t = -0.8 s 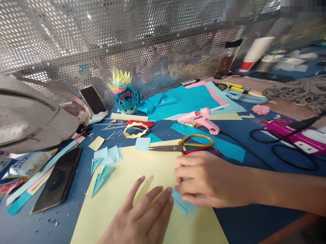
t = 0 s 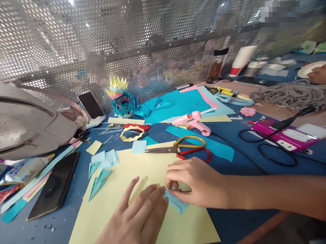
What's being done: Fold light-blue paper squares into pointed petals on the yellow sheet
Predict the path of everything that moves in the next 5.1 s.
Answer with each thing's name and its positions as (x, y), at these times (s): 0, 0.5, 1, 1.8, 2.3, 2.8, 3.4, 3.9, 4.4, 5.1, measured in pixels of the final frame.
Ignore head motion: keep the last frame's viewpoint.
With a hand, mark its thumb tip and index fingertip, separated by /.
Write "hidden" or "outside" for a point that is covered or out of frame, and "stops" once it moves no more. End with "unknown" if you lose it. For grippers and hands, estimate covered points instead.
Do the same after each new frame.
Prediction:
light-blue folded paper: (178, 201) (174, 199) (167, 198) (174, 198) (175, 200) (175, 200) (176, 200) (176, 199) (175, 201) (174, 202)
left hand: (157, 215)/(167, 200) outside/(162, 199) (167, 236)/(164, 201) (167, 241)/(164, 202) (166, 238)/(166, 201) (167, 237)/(166, 201) (166, 238)/(166, 202) (168, 242)/(168, 204) (162, 229)/(166, 196) (165, 233)/(165, 195)
right hand: (174, 188)/(173, 191) (165, 187)/(171, 190) (169, 195)/(179, 196) (176, 203)/(176, 190) (174, 193)/(174, 189) (170, 183)/(176, 189) (180, 188)/(187, 193) (174, 188)/(181, 188) (173, 198)/(178, 192) (175, 192)/(181, 192)

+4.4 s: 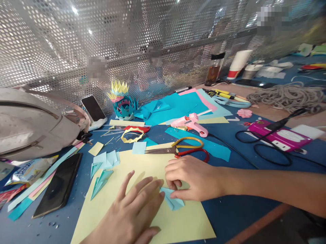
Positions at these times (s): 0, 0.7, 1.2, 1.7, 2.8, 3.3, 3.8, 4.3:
light-blue folded paper: (173, 199) (172, 200) (169, 193) (167, 188) (167, 183) (167, 183) (167, 184) (165, 193)
left hand: (160, 225)/(164, 195) (163, 229)/(163, 194) (155, 184)/(156, 187) (160, 176)/(156, 183) (165, 170)/(162, 170) (167, 170)/(164, 170) (170, 174)/(166, 174) (173, 183)/(166, 187)
right hand: (171, 197)/(176, 191) (173, 191)/(178, 190) (167, 185)/(172, 186) (169, 183)/(173, 184) (172, 180)/(178, 182) (172, 181)/(178, 181) (169, 184)/(176, 184) (167, 185)/(168, 178)

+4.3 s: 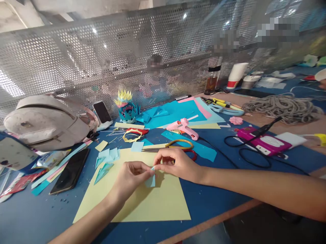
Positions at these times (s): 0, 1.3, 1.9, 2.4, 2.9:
light-blue folded paper: (151, 178) (151, 182) (150, 182) (156, 193) (153, 187)
left hand: (158, 171)/(154, 176) (157, 173)/(153, 179) (155, 182)/(154, 170) (154, 194)/(158, 197) unknown
right hand: (152, 170)/(156, 168) (154, 169)/(159, 171) (155, 162)/(162, 172) (154, 171)/(158, 175) (154, 190)/(149, 179)

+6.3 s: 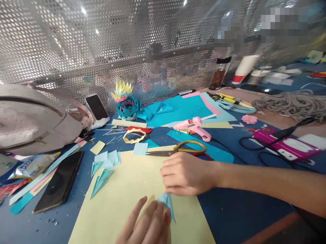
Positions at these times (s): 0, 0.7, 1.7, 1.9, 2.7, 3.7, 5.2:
left hand: (163, 220)/(168, 212) (160, 208)/(164, 207) (156, 217)/(157, 211) (158, 217)/(160, 207) (166, 234)/(165, 209) (163, 211)/(167, 207) (164, 212)/(165, 212)
right hand: (165, 192)/(173, 190) (167, 201)/(168, 195) (172, 204)/(176, 197) (170, 199)/(175, 195) (171, 199)/(174, 194) (164, 196)/(169, 194) (174, 218)/(173, 205)

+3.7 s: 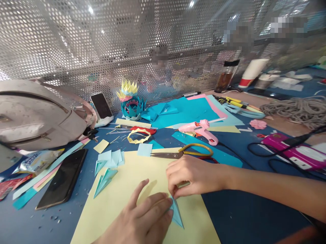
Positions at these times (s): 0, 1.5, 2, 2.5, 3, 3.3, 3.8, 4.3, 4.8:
light-blue folded paper: (176, 211) (176, 214) (174, 211) (170, 208) (172, 208) (173, 208) (171, 211) (160, 188) (158, 193)
left hand: (169, 216)/(173, 212) (171, 217)/(171, 217) (168, 223)/(173, 219) (170, 222)/(177, 218) (180, 224)/(178, 223) (181, 224)/(174, 225) (178, 225)/(173, 226) (158, 202)/(147, 203) (165, 200)/(166, 217)
right hand: (170, 200)/(174, 198) (182, 225)/(179, 210) (186, 243)/(186, 210) (175, 214)/(177, 210) (168, 216)/(169, 203) (168, 217)/(168, 203) (169, 219)/(168, 203) (165, 198)/(166, 185) (163, 205)/(164, 186)

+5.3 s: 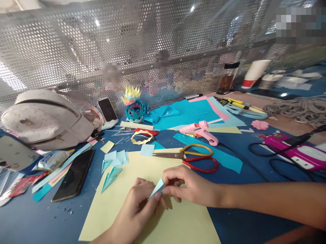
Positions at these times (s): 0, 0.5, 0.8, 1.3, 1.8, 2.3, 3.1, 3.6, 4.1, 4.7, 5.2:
light-blue folded paper: (158, 188) (162, 188) (169, 200) (172, 198) (170, 192) (169, 194) (168, 190) (168, 186) (171, 189) (170, 191) (169, 192)
left hand: (163, 190)/(167, 212) (159, 188)/(165, 217) (167, 200)/(171, 235) (170, 201)/(174, 237) (166, 192)/(173, 227) (166, 196)/(169, 231) (166, 189)/(170, 226) (167, 187)/(174, 224) (172, 191)/(175, 226) (168, 191)/(175, 230) (168, 191)/(176, 232)
right hand: (161, 193)/(169, 194) (162, 200)/(173, 201) (167, 216)/(173, 230) (163, 211)/(175, 236) (160, 193)/(181, 209) (162, 196)/(185, 199) (166, 200)/(173, 222) (165, 200)/(186, 209) (162, 193)/(186, 201) (159, 192)/(187, 204) (158, 193)/(185, 202)

